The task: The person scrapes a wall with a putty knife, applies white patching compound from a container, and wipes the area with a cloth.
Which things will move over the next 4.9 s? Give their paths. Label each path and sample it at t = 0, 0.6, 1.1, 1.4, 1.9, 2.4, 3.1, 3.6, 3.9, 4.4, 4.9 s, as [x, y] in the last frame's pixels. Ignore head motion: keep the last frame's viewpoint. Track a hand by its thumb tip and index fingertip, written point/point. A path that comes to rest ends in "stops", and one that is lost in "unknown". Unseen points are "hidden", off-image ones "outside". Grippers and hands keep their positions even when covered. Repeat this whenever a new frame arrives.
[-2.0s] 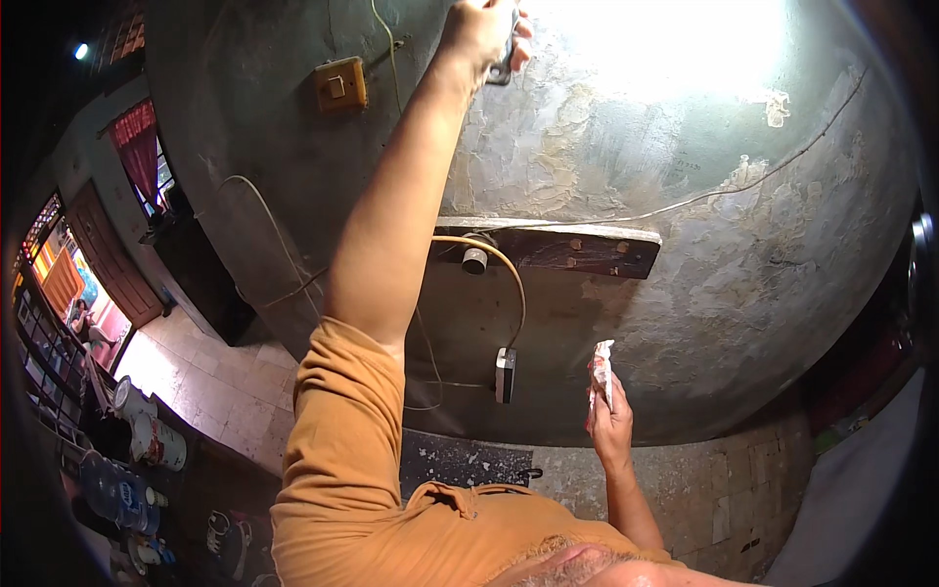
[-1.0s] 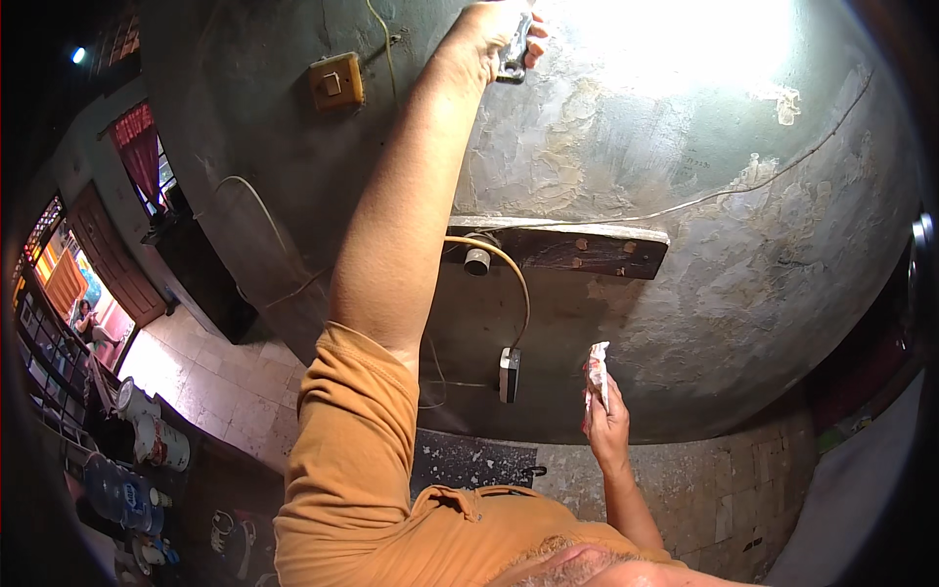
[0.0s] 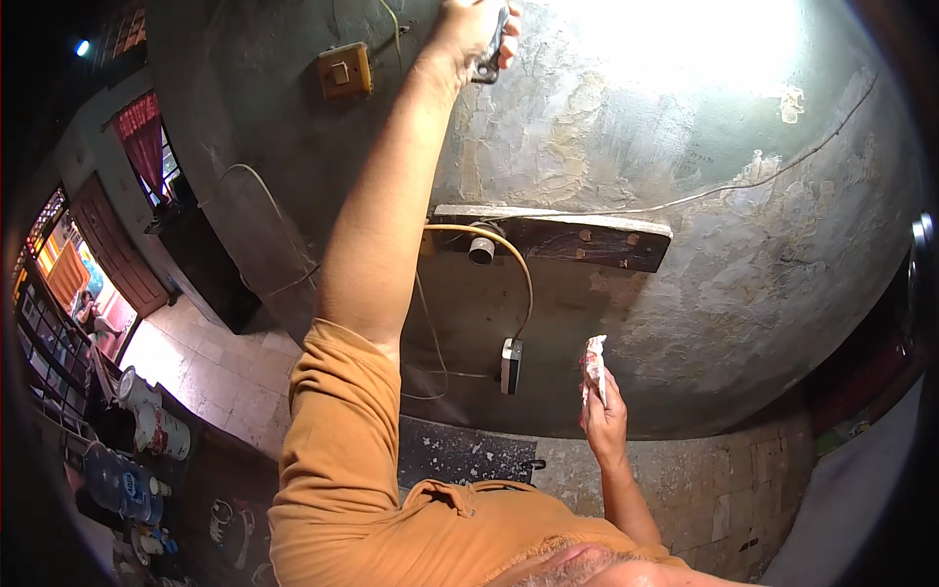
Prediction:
metal putty knife: [497, 32] [513, 57] [481, 10] outside [471, 8] [468, 7] [464, 5] outside [453, 4] outside [452, 0]
left hand: outside/[518, 18] [515, 27]/[528, 50] [504, 13]/[493, 27] [477, 14]/outside [471, 25]/outside [479, 7]/outside [469, 20]/outside [463, 17]/outside [468, 19]/outside [470, 12]/outside [457, 16]/outside

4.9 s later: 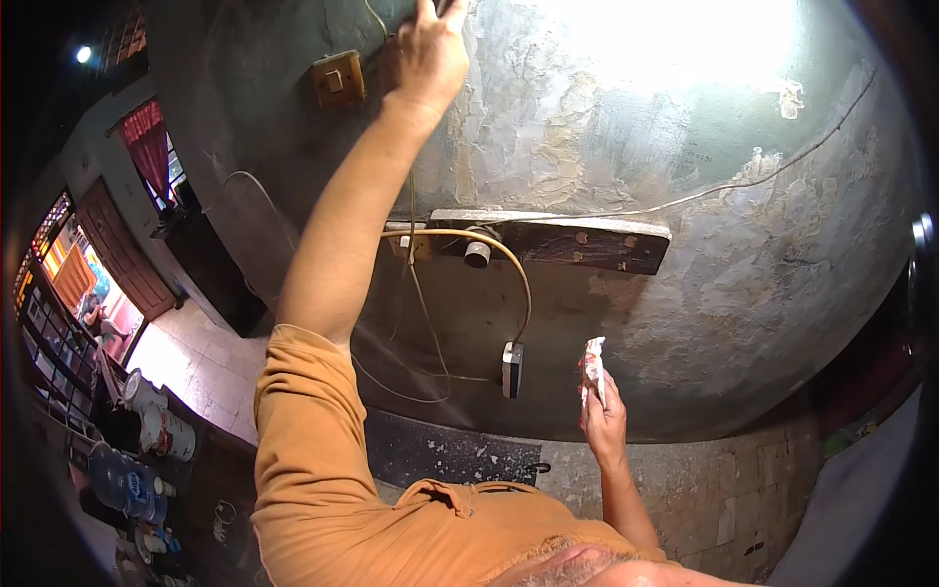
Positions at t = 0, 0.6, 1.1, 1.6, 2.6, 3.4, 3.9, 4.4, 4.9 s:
metal putty knife: [442, 6] [467, 35] [470, 38] [464, 44] [454, 48] [382, 398] [397, 420] [416, 425] [425, 428]
left hand: [447, 21]/outside [476, 2]/[491, 22] [485, 4]/[490, 31] [485, 8]/[484, 41] outside/[496, 29] [379, 395]/[393, 418] [396, 417]/[409, 439] [412, 424]/[423, 445] [422, 428]/[431, 450]
right hand: [592, 394]/[592, 369] [591, 393]/[590, 368] [587, 389]/[585, 364] [586, 388]/[584, 365] [592, 386]/[590, 362] outside outside outside [516, 20]/outside

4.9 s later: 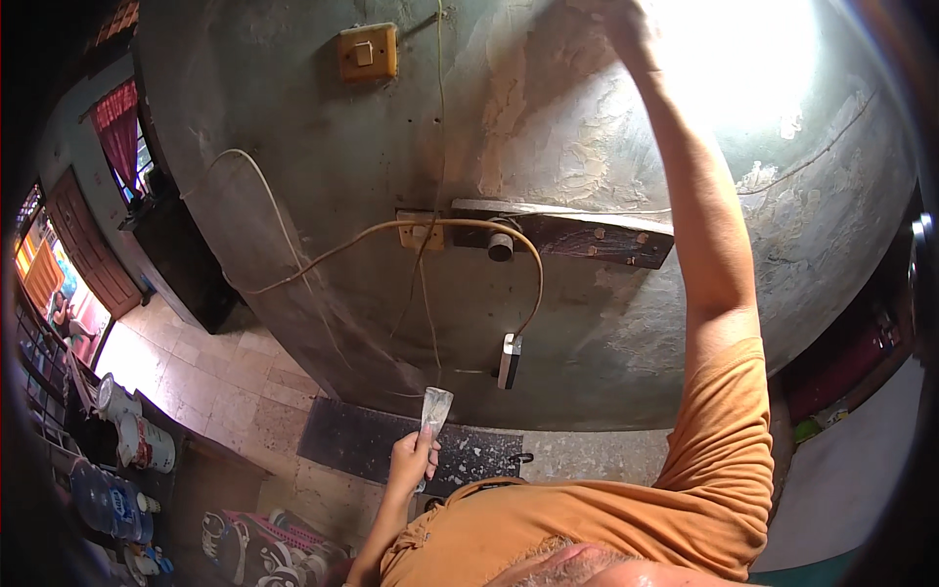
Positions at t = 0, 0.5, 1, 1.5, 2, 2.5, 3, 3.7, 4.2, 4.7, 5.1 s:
metal putty knife: [430, 427] [432, 433] [430, 423] [435, 424] [430, 431] [405, 429] [420, 424] [406, 425] [411, 416] [422, 414] [414, 418]
crumpled red and white wrapper: hidden [558, 24] [529, 53] [502, 84] [480, 165] [486, 165] [529, 160] [575, 119] [565, 145] [566, 124] [561, 146]
left hand: [428, 427]/[437, 448] [428, 433]/[438, 454] [426, 423]/[436, 443] [432, 424]/[442, 443] [425, 434]/[437, 451] [402, 429]/[416, 447] [416, 424]/[428, 442] [403, 423]/[416, 442] [409, 415]/[421, 434] [419, 412]/[430, 431] [410, 418]/[422, 436]
right hand: [546, 19]/outside [546, 76]/[531, 43] [529, 56]/[506, 39] [525, 115]/[495, 92] [524, 182]/[480, 182] [518, 192]/[479, 190] [557, 186]/[518, 180] [587, 170]/[558, 152] [595, 180]/[560, 172] [589, 173]/[564, 145] [589, 182]/[552, 175]

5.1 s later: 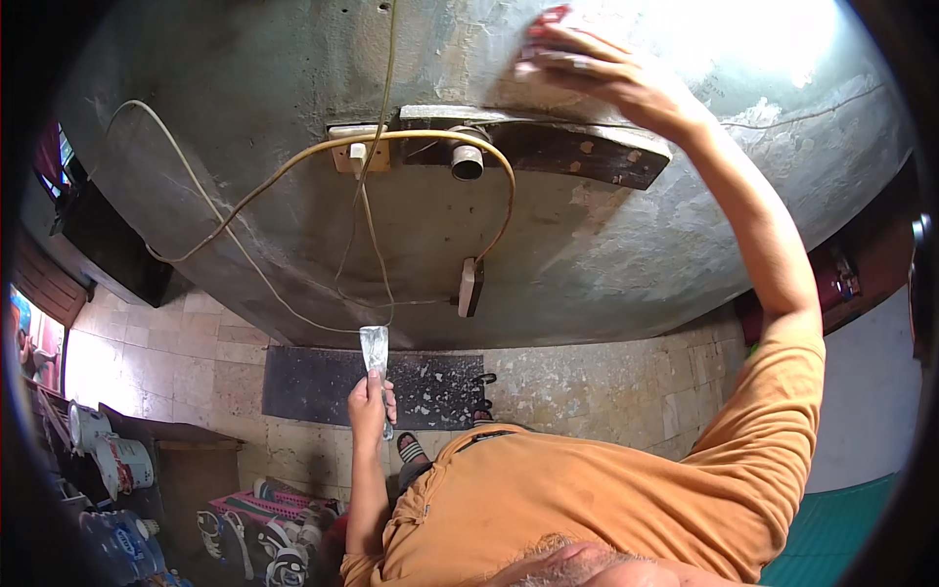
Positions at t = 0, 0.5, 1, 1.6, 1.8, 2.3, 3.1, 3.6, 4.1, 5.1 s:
metal putty knife: [376, 370] [371, 374] [376, 365] [369, 364] [374, 358] [372, 349] [386, 332] [389, 298] [439, 246] [385, 346]
crumpled red and white wrapper: [546, 41] [538, 70] [527, 67] [546, 55] [489, 62] [499, 62] [547, 48] [588, 138] [510, 259] [545, 84]
left hand: [371, 371]/[388, 388] [367, 375]/[383, 391] [373, 365]/[389, 383] [368, 364]/[384, 382] [371, 361]/[388, 378] [370, 350]/[387, 368] [381, 335]/[396, 355] [402, 307]/[408, 322] [476, 257]/[469, 250] [406, 337]/[410, 344]
right hand: [578, 86]/[532, 74] [582, 104]/[536, 95] [569, 100]/[522, 92] [594, 96]/[543, 88] [537, 102]/[484, 95] [557, 97]/[501, 93] [600, 94]/[555, 63] [628, 149]/[604, 122] [536, 253]/[509, 241] [561, 101]/[524, 73]

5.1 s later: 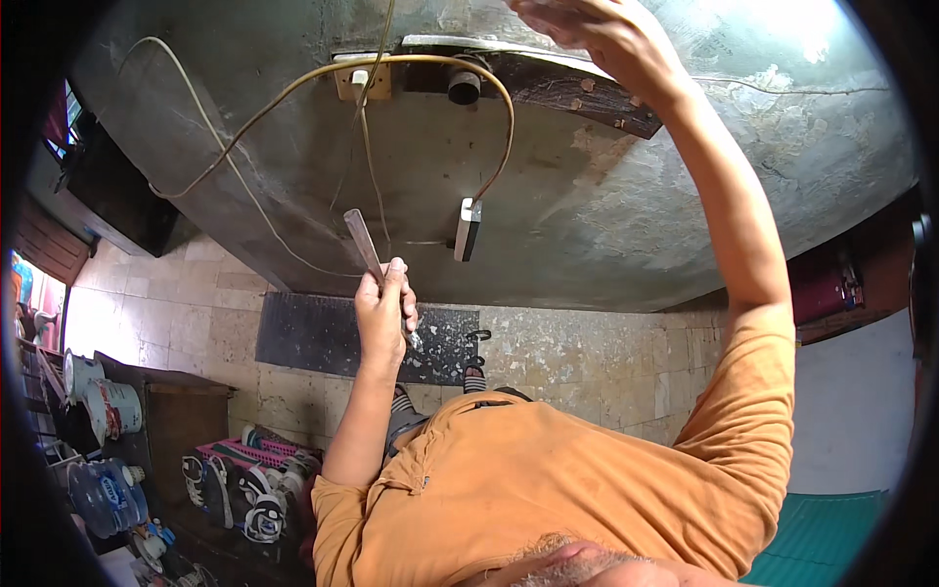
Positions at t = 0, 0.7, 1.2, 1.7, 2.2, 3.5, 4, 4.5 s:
metal putty knife: [376, 269] [356, 281] [392, 237] [362, 234] [382, 237] [368, 240] [345, 244] [363, 232]
crumpled red and white wrapper: [555, 18] [573, 19] [506, 175] [441, 227] [450, 236] [429, 252] [426, 257] [435, 248]
left hand: [397, 261]/[402, 270] [376, 273]/[382, 283] [405, 238]/[427, 232] [394, 225]/[399, 235] [413, 236]/[404, 243] [397, 250]/[400, 238] [380, 245]/[384, 249] [387, 229]/[382, 222]
right hand: [570, 35]/[533, 5] [603, 35]/[556, 9] [543, 175]/[520, 158] [492, 216]/[482, 220] [485, 223]/[479, 231] [473, 226]/[452, 225] [466, 235]/[456, 214] [469, 239]/[469, 238]

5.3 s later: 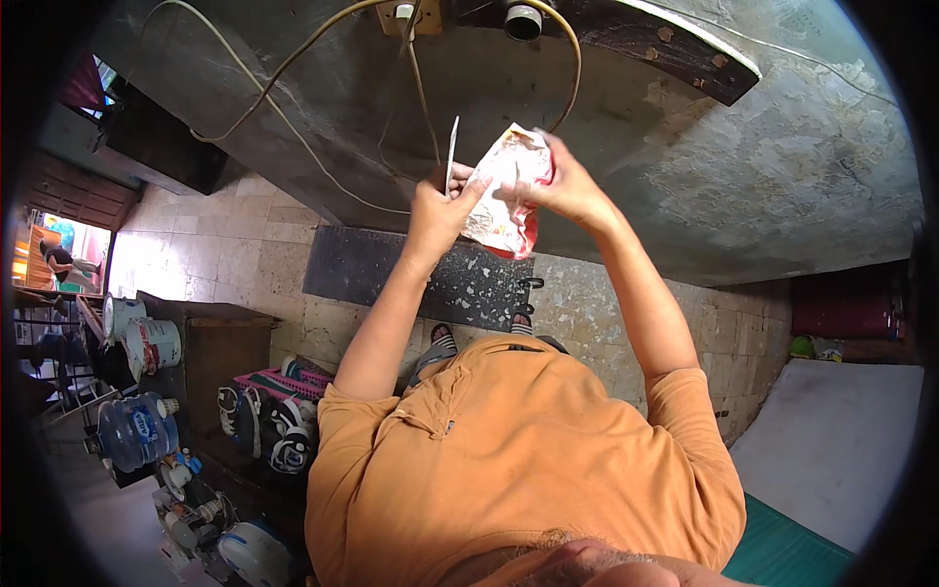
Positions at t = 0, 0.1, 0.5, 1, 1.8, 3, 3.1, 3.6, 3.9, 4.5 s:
metal putty knife: [450, 166] [436, 164] [429, 165] [433, 174] [426, 170] [426, 179] [437, 176] [407, 175] [377, 208] [361, 226]
crumpled red and white wrapper: [505, 192] [505, 187] [508, 181] [504, 195] [490, 177] [503, 197] [505, 196] [530, 169] outside [763, 14]
left hand: [486, 181]/[480, 180] [479, 175]/[474, 177] [474, 170]/[466, 175] [459, 162]/[472, 175] [455, 159]/[460, 166] [474, 170]/[467, 163] [481, 176]/[471, 167] [450, 164]/[453, 162] [411, 194]/[416, 197] [394, 212]/[400, 218]
right hand: [509, 183]/[523, 144] [515, 182]/[521, 154] [515, 177]/[509, 164] [535, 184]/[516, 179] [526, 171]/[541, 148] [508, 193]/[511, 186] [507, 196]/[514, 178] [541, 151]/[554, 141] outside outside

